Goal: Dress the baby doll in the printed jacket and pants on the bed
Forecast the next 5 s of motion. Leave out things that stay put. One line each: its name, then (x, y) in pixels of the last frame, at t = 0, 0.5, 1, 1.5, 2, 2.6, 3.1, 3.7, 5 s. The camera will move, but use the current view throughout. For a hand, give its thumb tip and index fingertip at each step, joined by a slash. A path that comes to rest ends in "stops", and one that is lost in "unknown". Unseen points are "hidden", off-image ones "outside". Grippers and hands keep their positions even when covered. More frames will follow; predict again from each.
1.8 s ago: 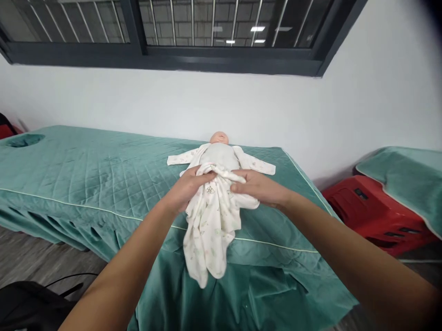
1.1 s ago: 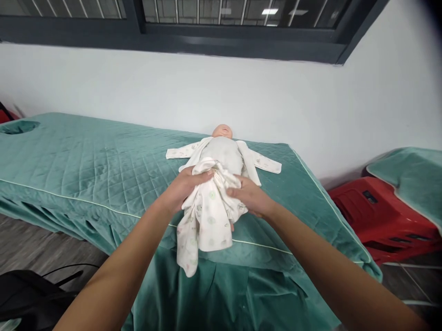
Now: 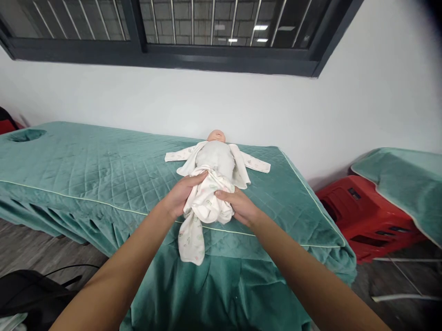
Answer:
white printed baby pants: (207, 202) (212, 209) (210, 227) (211, 228) (210, 207) (211, 197) (213, 188) (207, 188) (207, 188)
left hand: (211, 171)/(220, 175) (224, 206)/(226, 198) (225, 210)/(224, 211) (224, 204)/(222, 209) (225, 186)/(226, 185) (223, 177)/(224, 176) (216, 175)/(219, 171) (201, 173)/(203, 171) (197, 168)/(201, 170)
right hand: (213, 193)/(208, 184) (233, 182)/(223, 182) (221, 211)/(216, 207) (228, 210)/(224, 205) (237, 193)/(232, 192) (240, 183)/(234, 183) unknown

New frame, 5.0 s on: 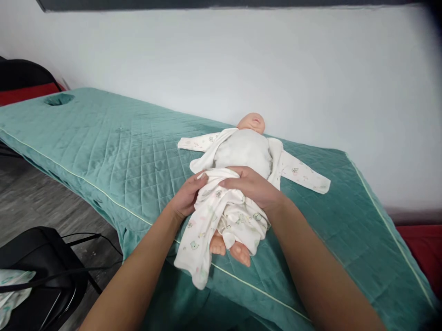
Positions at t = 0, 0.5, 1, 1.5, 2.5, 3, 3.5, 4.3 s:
white printed baby pants: (221, 211) (219, 216) (222, 211) (224, 222) (227, 242) (231, 239) (227, 229) (230, 211)
left hand: (211, 177)/(218, 176) (212, 183)/(216, 176) (218, 196)/(221, 186) (216, 184)/(222, 182) (206, 250)/(205, 244) (214, 254)/(217, 240) (209, 204)/(205, 203) (214, 172)/(215, 168)
right hand: (220, 184)/(215, 182) (214, 194)/(210, 186) (219, 179)/(214, 177) (214, 208)/(206, 199) (229, 221)/(234, 219) (225, 222)/(232, 215) (227, 224)/(221, 210) (229, 194)/(223, 184)

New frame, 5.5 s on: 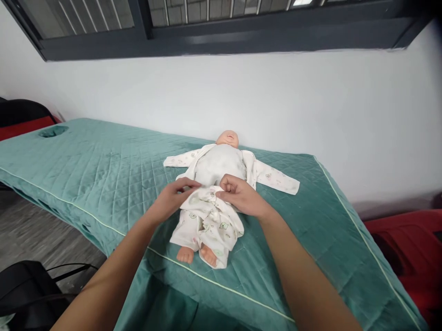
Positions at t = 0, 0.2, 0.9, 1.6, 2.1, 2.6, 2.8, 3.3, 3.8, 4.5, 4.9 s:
white printed baby pants: (209, 221) (210, 222) (214, 207) (212, 211) stops
white printed baby jacket: (253, 169) (253, 169) (253, 169) (253, 169) (253, 171) (254, 175) (252, 174) (255, 175) (259, 176) (261, 172) (261, 172)
left hand: (198, 189)/(200, 188) (212, 194)/(209, 191) (199, 169)/(191, 168) (200, 176)/(197, 177) (199, 176)/(197, 179) (190, 172)/(190, 171) (190, 172)/(187, 166) (194, 166)/(189, 174) (181, 163)/(175, 165) (195, 191)/(197, 192) (195, 196)/(200, 194)
right hand: (217, 193)/(227, 193) (220, 188)/(230, 189) (244, 173)/(244, 172) (243, 191)/(243, 191) (250, 179)/(258, 178) (261, 175)/(262, 184) (252, 180)/(257, 187) (266, 179)/(266, 178) (296, 194)/(297, 193) (241, 209)/(234, 209) (241, 213)/(232, 210)

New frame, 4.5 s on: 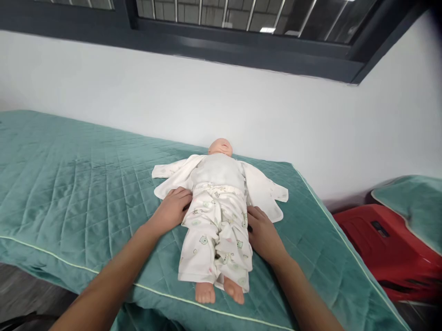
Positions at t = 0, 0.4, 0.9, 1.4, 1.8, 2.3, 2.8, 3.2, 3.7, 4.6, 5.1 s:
left hand: (192, 205)/(194, 206) (193, 211)/(198, 209) (194, 210)/(196, 211) (188, 206)/(187, 211) (183, 201)/(187, 206) (213, 183)/(214, 185) (204, 177)/(202, 177) (203, 184)/(196, 182) (205, 191)/(197, 190) (193, 177)/(187, 181) (206, 194)/(201, 190)
right hand: (243, 222)/(236, 223) (243, 226)/(234, 224) (240, 226)/(231, 223) (243, 228)/(241, 230) (252, 209)/(248, 210) (221, 183)/(228, 187) (240, 175)/(240, 179) (244, 191)/(244, 187) (243, 197)/(240, 190) (242, 192)/(244, 187) (242, 196)/(242, 192)

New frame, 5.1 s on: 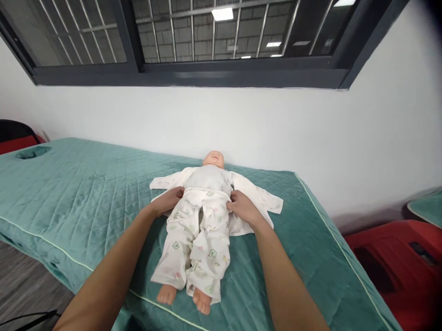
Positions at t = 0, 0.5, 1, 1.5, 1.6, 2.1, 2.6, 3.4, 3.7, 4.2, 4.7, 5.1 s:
white printed baby pants: (197, 237) (198, 235) (198, 235) (198, 235) (198, 236) (198, 237) (198, 237) (196, 238) (196, 237) (198, 226) (198, 230) (202, 234)
left hand: (190, 202)/(187, 199) (188, 201)/(192, 196) (189, 204)/(193, 198) (194, 200)/(196, 195) (194, 198)/(195, 197) (195, 196)/(192, 200) (185, 191)/(184, 187) (195, 193)/(196, 189) (196, 187)/(192, 189) (199, 171)/(197, 175) (188, 184)/(192, 181) (188, 179)/(188, 181)
right hand: (229, 206)/(229, 201) (228, 205)/(227, 199) (223, 204)/(223, 197) (224, 206)/(223, 199) (224, 205)/(224, 199) (226, 198)/(225, 197) (230, 199)/(230, 197) (213, 198)/(215, 192) (212, 195)/(215, 197) (219, 175)/(222, 180) (224, 189)/(228, 191) (232, 192)/(231, 191)

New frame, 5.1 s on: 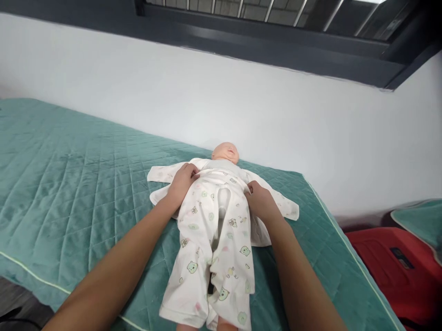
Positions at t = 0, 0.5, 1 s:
left hand: (199, 174)/(198, 176) (197, 178)/(197, 180) (197, 187)/(200, 181)

